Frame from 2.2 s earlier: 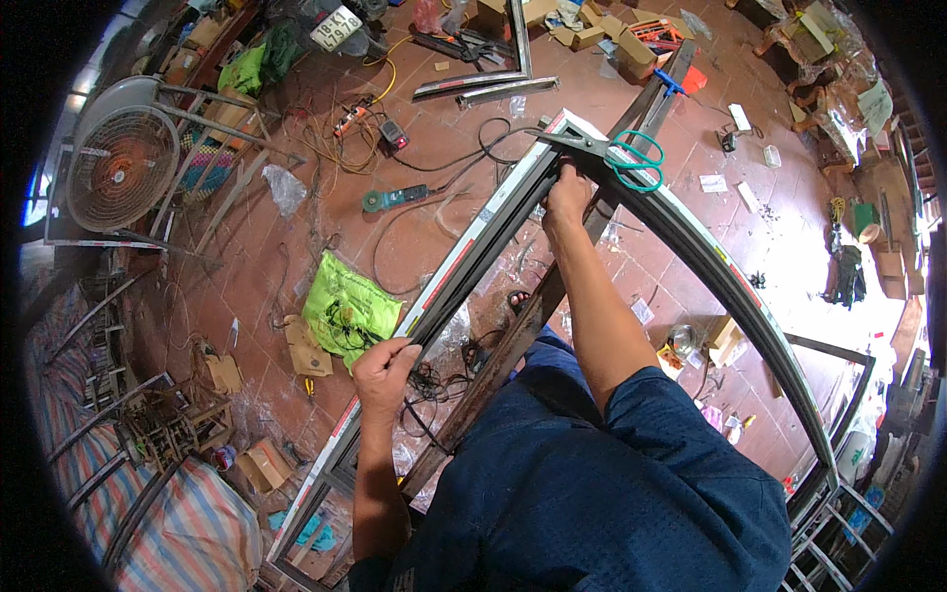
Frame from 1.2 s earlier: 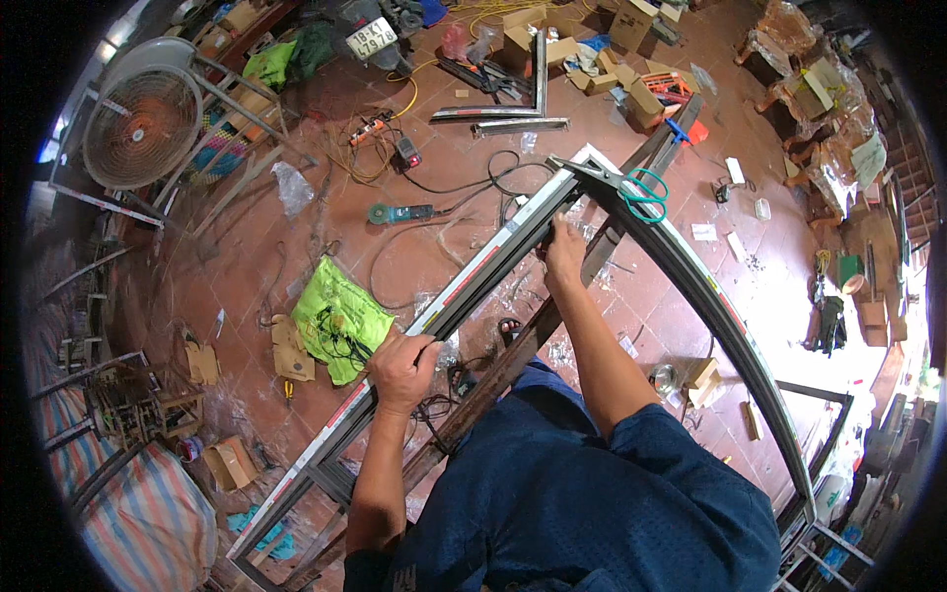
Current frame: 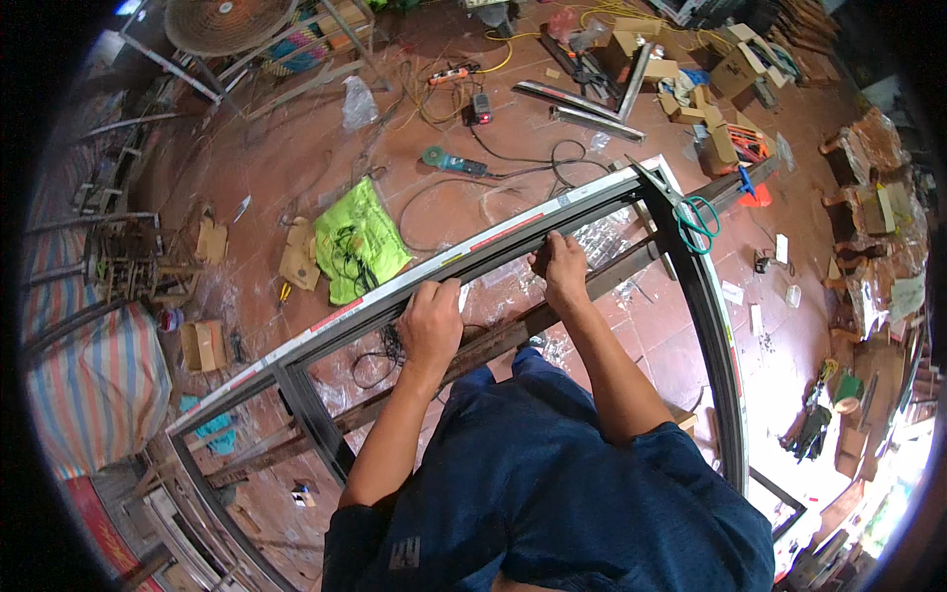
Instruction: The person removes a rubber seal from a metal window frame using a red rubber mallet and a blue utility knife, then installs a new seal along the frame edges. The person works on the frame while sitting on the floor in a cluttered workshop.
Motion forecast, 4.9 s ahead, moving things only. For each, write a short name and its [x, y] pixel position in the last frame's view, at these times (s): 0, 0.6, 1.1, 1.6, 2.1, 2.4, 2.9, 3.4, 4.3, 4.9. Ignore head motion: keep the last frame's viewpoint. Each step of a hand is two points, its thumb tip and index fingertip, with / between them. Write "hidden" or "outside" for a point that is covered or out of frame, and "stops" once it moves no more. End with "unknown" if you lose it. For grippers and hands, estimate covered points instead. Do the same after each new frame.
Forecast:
black rubber seal strip: [476, 272] [469, 276] [466, 276] [462, 278] [462, 279] [460, 279] [438, 337] [390, 327] [415, 338] [415, 323]
left hand: [453, 293]/[454, 283] [454, 295]/[456, 286] [456, 295]/[458, 285] [458, 292]/[457, 285] [457, 295]/[459, 281] [459, 295]/[460, 281] [411, 397]/[410, 390] [307, 384]/[303, 378] [369, 375]/[378, 375] [381, 345]/[374, 338]
right hand: [553, 231]/[545, 243] [531, 242]/[526, 250] [519, 249]/[515, 255] [504, 258]/[500, 265] [493, 265]/[489, 269] [483, 270]/[479, 276] [479, 271]/[478, 277] [473, 272]/[469, 278] [485, 272]/[485, 284] [478, 275]/[480, 286]

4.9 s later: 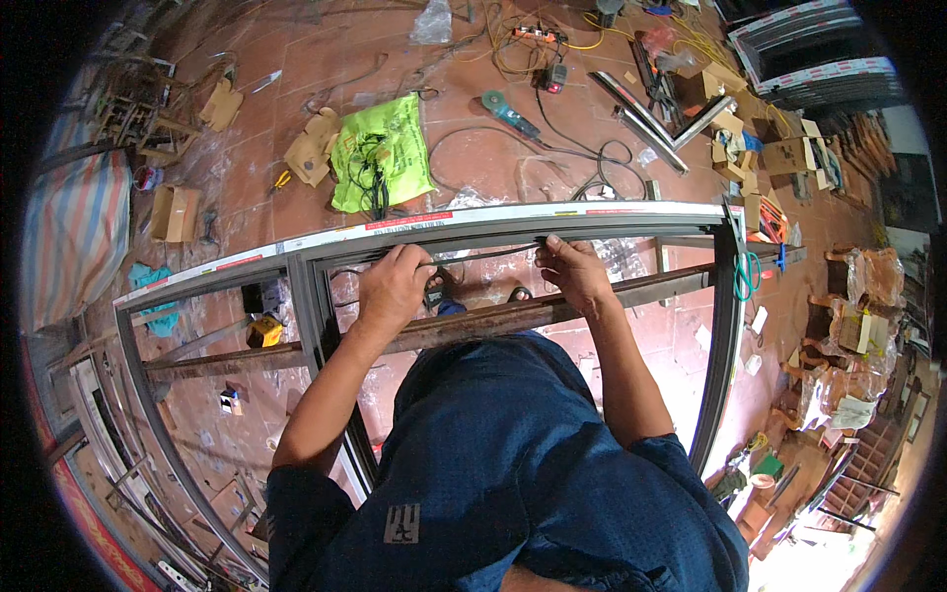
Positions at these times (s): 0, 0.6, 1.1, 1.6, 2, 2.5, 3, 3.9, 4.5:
black rubber seal strip: [473, 258] [482, 245] [503, 241] [522, 237] [532, 238] [557, 237] [574, 236] [578, 235] [583, 238]
left hand: [429, 269]/[424, 258] [428, 261]/[425, 251] [483, 258]/[483, 243] [536, 254]/[541, 241] [547, 255]/[557, 241] [541, 254]/[554, 239] [564, 251]/[577, 240] stops
right hand: [554, 235]/[548, 246] [549, 235]/[542, 246] [578, 231]/[570, 237] [578, 231]/[574, 237] [591, 232]/[585, 240] [598, 231]/[589, 242] [605, 230]/[600, 237] [627, 227]/[624, 235] [648, 228]/[639, 236]

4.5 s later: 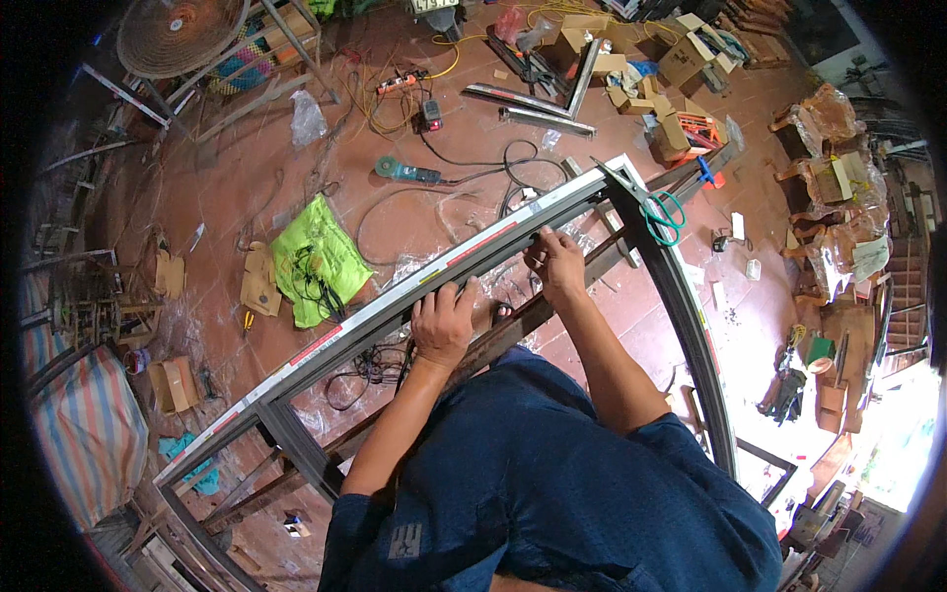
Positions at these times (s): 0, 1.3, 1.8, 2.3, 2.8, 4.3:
black rubber seal strip: [482, 274] [483, 269] [480, 266] [494, 269] [479, 272] [462, 274]
left hand: [467, 295]/[472, 282] [464, 294]/[470, 279] [465, 296]/[470, 277] [476, 296]/[479, 279] [465, 299]/[471, 280] [443, 302]/[455, 280]
right hand: [545, 227]/[541, 239] [570, 209]/[558, 216] [577, 202]/[570, 204] [598, 201]/[592, 206] [598, 195]/[585, 201] [587, 192]/[562, 201]

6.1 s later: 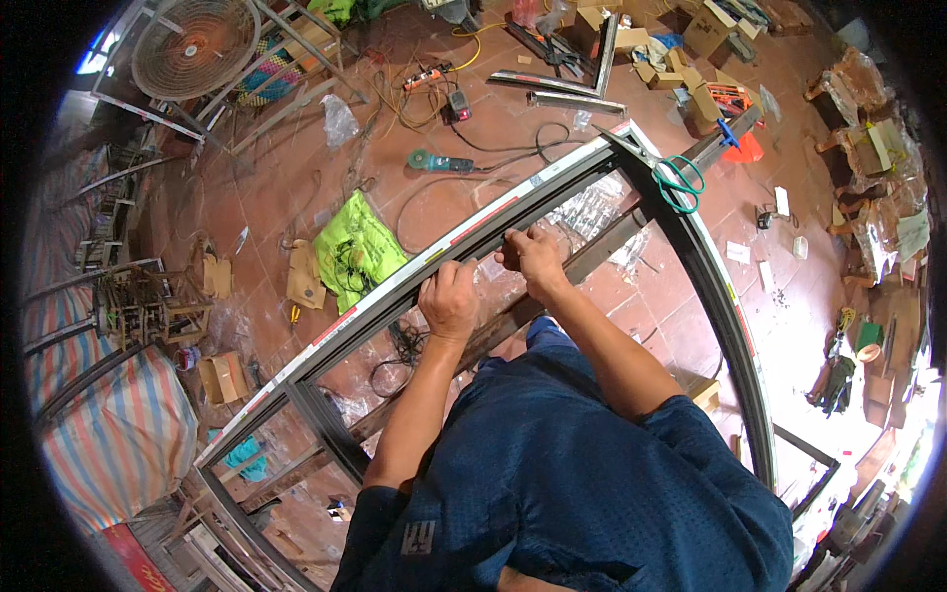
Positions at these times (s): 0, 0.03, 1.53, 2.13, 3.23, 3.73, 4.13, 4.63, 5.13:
right hand: [509, 228]/[507, 237] [508, 230]/[506, 238] [483, 249]/[485, 257] [494, 236]/[497, 246] [513, 223]/[518, 235] [517, 220]/[522, 232] [524, 215]/[528, 227] [536, 206]/[538, 221] [548, 199]/[545, 211]

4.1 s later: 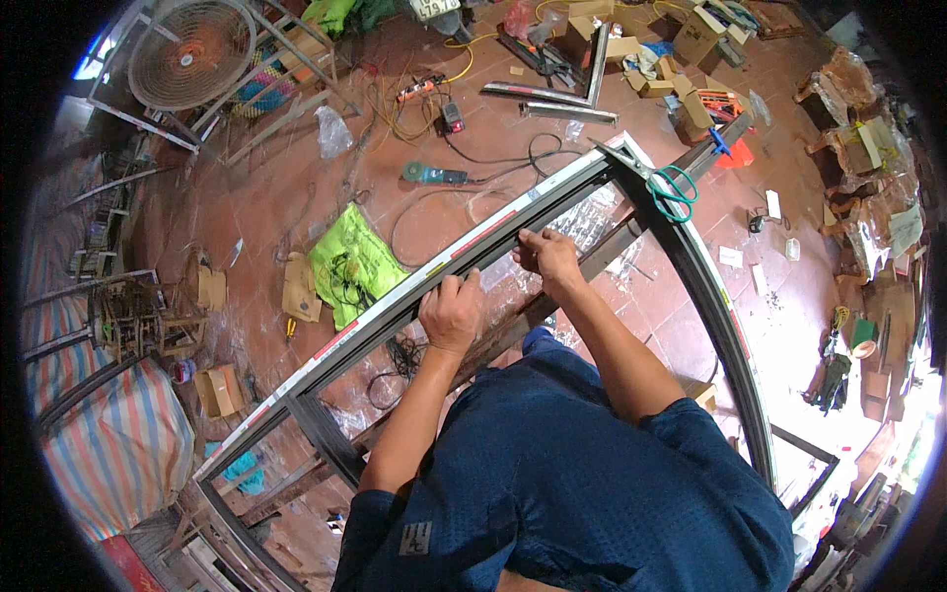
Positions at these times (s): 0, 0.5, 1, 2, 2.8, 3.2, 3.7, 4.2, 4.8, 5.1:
right hand: [523, 230]/[527, 241] [535, 221]/[537, 236] [546, 214]/[543, 226] [561, 202]/[553, 217] [576, 196]/[563, 210] [581, 193]/[570, 205] [595, 182]/[579, 194] [609, 178]/[587, 187] [566, 204]/[546, 210] [520, 236]/[497, 244]

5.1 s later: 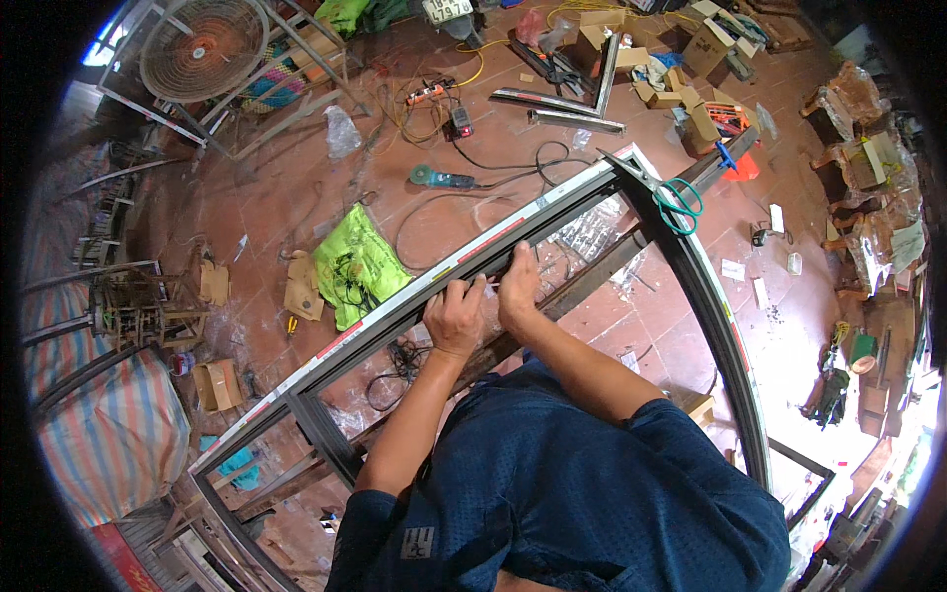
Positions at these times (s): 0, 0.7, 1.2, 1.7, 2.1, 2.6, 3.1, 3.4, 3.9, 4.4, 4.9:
right hand: [523, 243]/[501, 251] [487, 262]/[488, 273] [492, 265]/[499, 273] [524, 242]/[533, 250] [491, 264]/[493, 274] [498, 259]/[499, 267] [499, 259]/[502, 269] [516, 246]/[524, 255] [531, 239]/[539, 249] [556, 219]/[567, 230] [550, 224]/[559, 230]

